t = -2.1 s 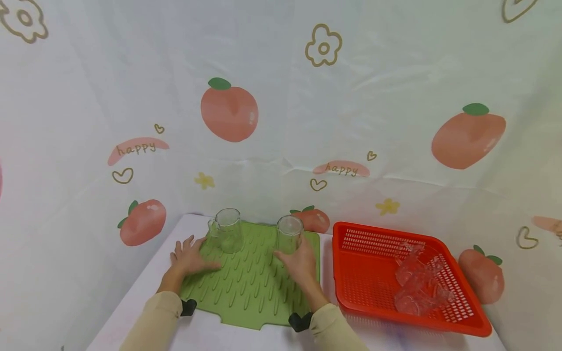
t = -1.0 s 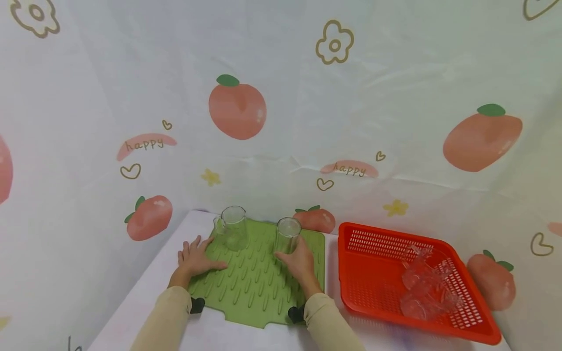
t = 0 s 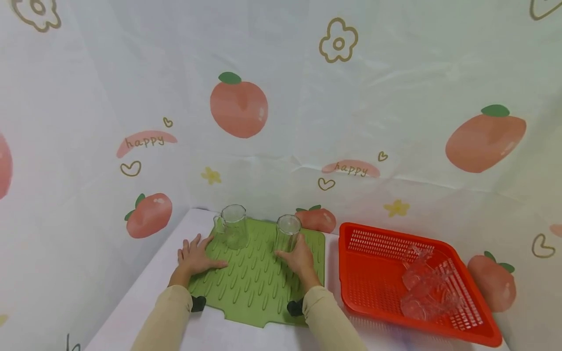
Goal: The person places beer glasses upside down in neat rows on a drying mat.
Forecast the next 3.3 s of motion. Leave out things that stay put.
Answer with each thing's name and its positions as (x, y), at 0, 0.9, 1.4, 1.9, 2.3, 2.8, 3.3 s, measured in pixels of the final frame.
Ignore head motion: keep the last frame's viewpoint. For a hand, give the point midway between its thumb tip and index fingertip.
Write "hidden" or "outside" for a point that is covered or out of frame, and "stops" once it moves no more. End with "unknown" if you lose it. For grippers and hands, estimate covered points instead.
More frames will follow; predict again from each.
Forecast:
right hand: (283, 245) (285, 235) (286, 231) (304, 225) (324, 226) (353, 227) (376, 231)

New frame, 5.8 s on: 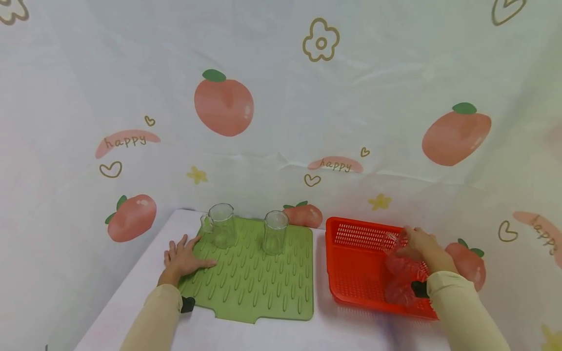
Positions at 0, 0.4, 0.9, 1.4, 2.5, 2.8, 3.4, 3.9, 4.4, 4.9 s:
clear glass beer mug: (400, 253) (398, 247) (382, 230) (366, 219) (323, 223) (316, 227) (299, 238) (287, 246) (264, 259) (251, 266)
right hand: (397, 248) (397, 238) (382, 224) (369, 216) (330, 224) (322, 228) (309, 239) (297, 247) (273, 258) (261, 266)

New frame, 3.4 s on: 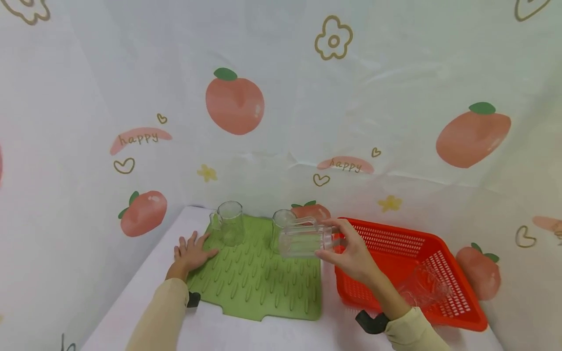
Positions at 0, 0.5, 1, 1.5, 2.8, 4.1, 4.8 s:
clear glass beer mug: (308, 239) (295, 246) (272, 258) (259, 265) (234, 260) (233, 252) (228, 259)
left hand: (210, 242) (211, 242) (207, 243) (208, 242) (191, 231) (216, 247) (215, 249)
right hand: (317, 239) (305, 247) (281, 257) (268, 264) (242, 261) (243, 251) (243, 254)

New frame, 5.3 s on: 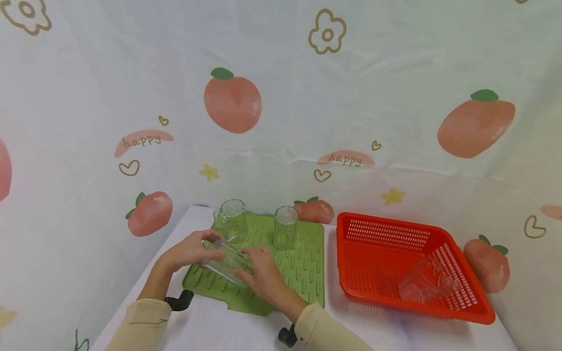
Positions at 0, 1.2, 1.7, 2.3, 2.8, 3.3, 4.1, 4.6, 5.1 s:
left hand: (221, 251) (218, 241) (207, 233) (208, 239) (206, 239) (201, 243) stops
right hand: (232, 263) (224, 263) (228, 262) (227, 254) (217, 254) (214, 259) (215, 260) (220, 260) (220, 263)

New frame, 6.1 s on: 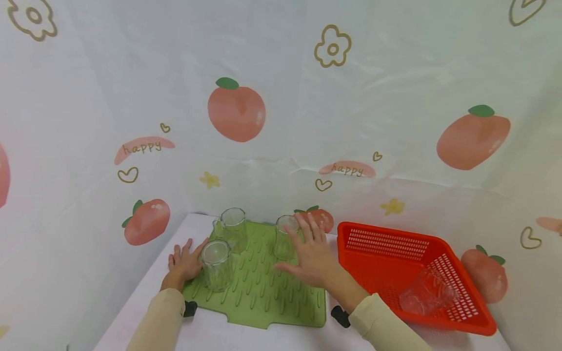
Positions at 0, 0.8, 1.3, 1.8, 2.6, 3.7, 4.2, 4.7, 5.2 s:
clear glass beer mug: (425, 294) (425, 294) (425, 294) (425, 294) (425, 294) (426, 296) (421, 292) (407, 263) (391, 249)
right hand: (278, 246) (329, 235) (362, 237) (394, 250) (410, 275) (411, 280) (412, 277) (408, 256) (398, 242)

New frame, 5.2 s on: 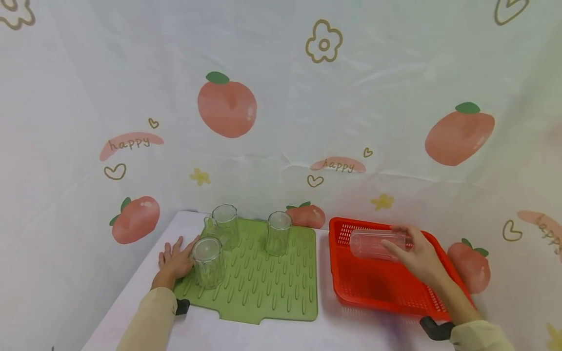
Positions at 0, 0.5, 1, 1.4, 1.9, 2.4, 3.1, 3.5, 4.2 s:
clear glass beer mug: (379, 244) (364, 238) (348, 238) (332, 240) (314, 245) (297, 254) (282, 260) stops
right hand: (388, 237) (374, 234) (356, 236) (340, 237) (322, 244) (303, 252) (285, 258) stops

